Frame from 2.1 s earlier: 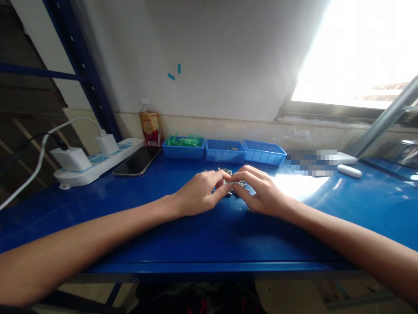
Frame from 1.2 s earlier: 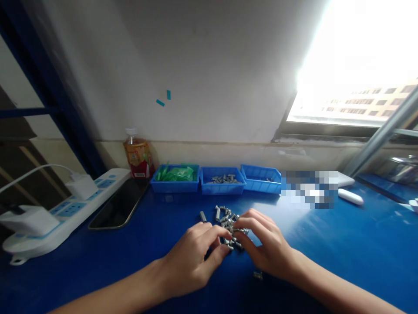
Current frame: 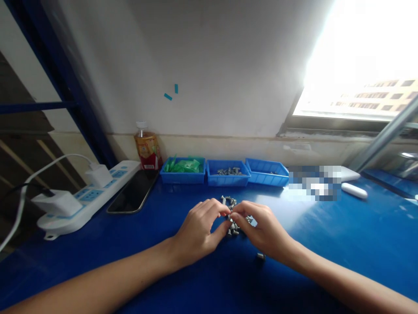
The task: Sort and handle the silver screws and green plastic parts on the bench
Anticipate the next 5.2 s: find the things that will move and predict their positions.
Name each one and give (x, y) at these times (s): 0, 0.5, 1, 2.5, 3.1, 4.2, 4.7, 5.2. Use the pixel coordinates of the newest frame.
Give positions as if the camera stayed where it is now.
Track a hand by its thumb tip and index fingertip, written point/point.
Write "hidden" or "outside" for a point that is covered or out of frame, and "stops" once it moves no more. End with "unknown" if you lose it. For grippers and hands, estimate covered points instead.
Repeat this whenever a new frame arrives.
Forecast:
left hand: (230, 224)/(229, 217) (229, 226)/(229, 222) (229, 216)/(227, 216) (235, 230)/(231, 218) (231, 225)/(227, 227) (233, 227)/(229, 228) (234, 232)/(232, 226) (231, 226)/(230, 226)
right hand: (234, 215)/(236, 221) (236, 223)/(233, 227) (235, 221)/(232, 217) (240, 221)/(238, 225) (236, 236)/(236, 226) (237, 231)/(235, 230) (238, 225)/(239, 232) (237, 232)/(236, 229)

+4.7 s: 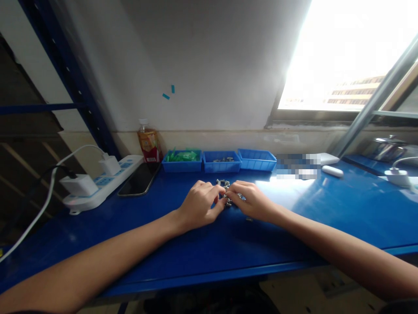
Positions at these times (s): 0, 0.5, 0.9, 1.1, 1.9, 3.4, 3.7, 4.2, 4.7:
silver screw: (226, 194) (223, 193) (226, 192) (226, 192) (262, 156) hidden hidden hidden hidden
left hand: (225, 200)/(224, 197) (223, 195)/(222, 198) (225, 200)/(224, 192) (225, 198)/(222, 195) (226, 204)/(225, 202) (217, 204)/(217, 191) (217, 203)/(222, 188) stops
right hand: (228, 193)/(230, 200) (228, 198)/(226, 197) (229, 191)/(230, 197) (228, 192)/(228, 198) (261, 157)/(262, 157) (229, 199)/(223, 178) (234, 182)/(226, 182) (240, 184)/(234, 182) (240, 183)/(237, 183)

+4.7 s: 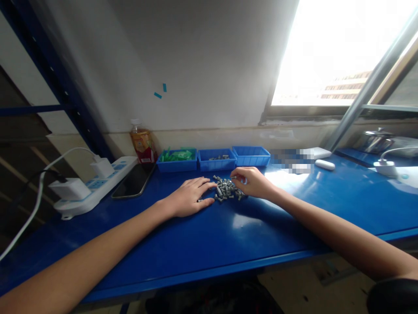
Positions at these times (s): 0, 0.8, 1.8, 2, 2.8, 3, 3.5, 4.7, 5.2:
silver screw: (232, 178) (218, 189) stops
left hand: (212, 201)/(217, 186) (219, 198)/(216, 192) (217, 197)/(216, 194) (217, 196)/(216, 192) (217, 199)/(217, 194) stops
right hand: (235, 181)/(232, 180) (223, 191)/(219, 192) (221, 195)/(220, 196) stops

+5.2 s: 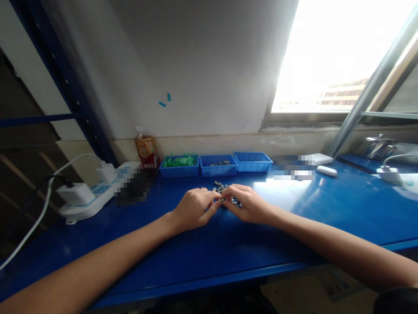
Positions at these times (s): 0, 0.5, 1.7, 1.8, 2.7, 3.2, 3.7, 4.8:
silver screw: (221, 198) (222, 198) (220, 200) (220, 199) (220, 199) (221, 200) (254, 162) hidden
right hand: (224, 203)/(223, 201) (224, 202)/(225, 202) (224, 204)/(221, 200) (224, 203)/(221, 201) (224, 204)/(223, 200) (225, 204)/(223, 203) (253, 162)/(253, 160) (222, 197)/(221, 199)

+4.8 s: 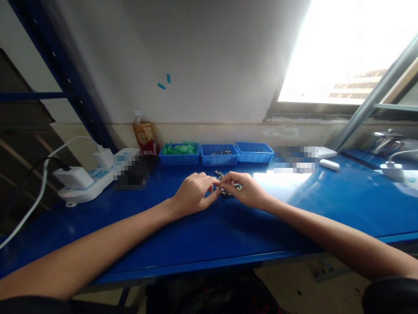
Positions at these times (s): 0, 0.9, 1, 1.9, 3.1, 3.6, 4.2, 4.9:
left hand: (219, 192)/(218, 188) (219, 192)/(218, 187) (219, 192)/(217, 188) (218, 190)/(217, 188) (220, 198)/(231, 186) (219, 200)/(230, 185) stops

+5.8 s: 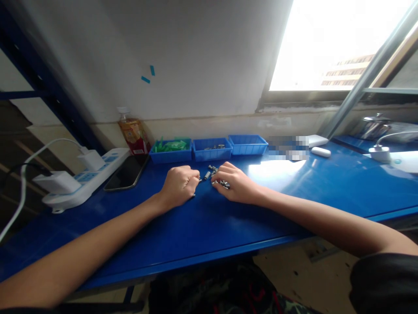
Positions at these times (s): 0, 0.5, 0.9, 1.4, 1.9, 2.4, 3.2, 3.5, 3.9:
silver screw: (199, 180) (213, 178) (215, 181) (216, 181) (216, 182) (217, 182) (213, 180) (207, 178) hidden
left hand: (196, 177)/(193, 189) (216, 187)/(216, 188) (218, 186)/(213, 181) (216, 186)/(212, 181) (216, 184)/(214, 183) (216, 187)/(214, 180) (212, 183)/(211, 185) (205, 182)/(203, 186) (203, 184)/(208, 181)
right hand: (215, 185)/(212, 185) (219, 179)/(215, 178) (217, 180)/(215, 181) (218, 180)/(220, 187) (221, 185)/(218, 183) (222, 183)/(219, 182) (220, 181)/(218, 182) (218, 192)/(211, 185) (215, 195)/(212, 191)

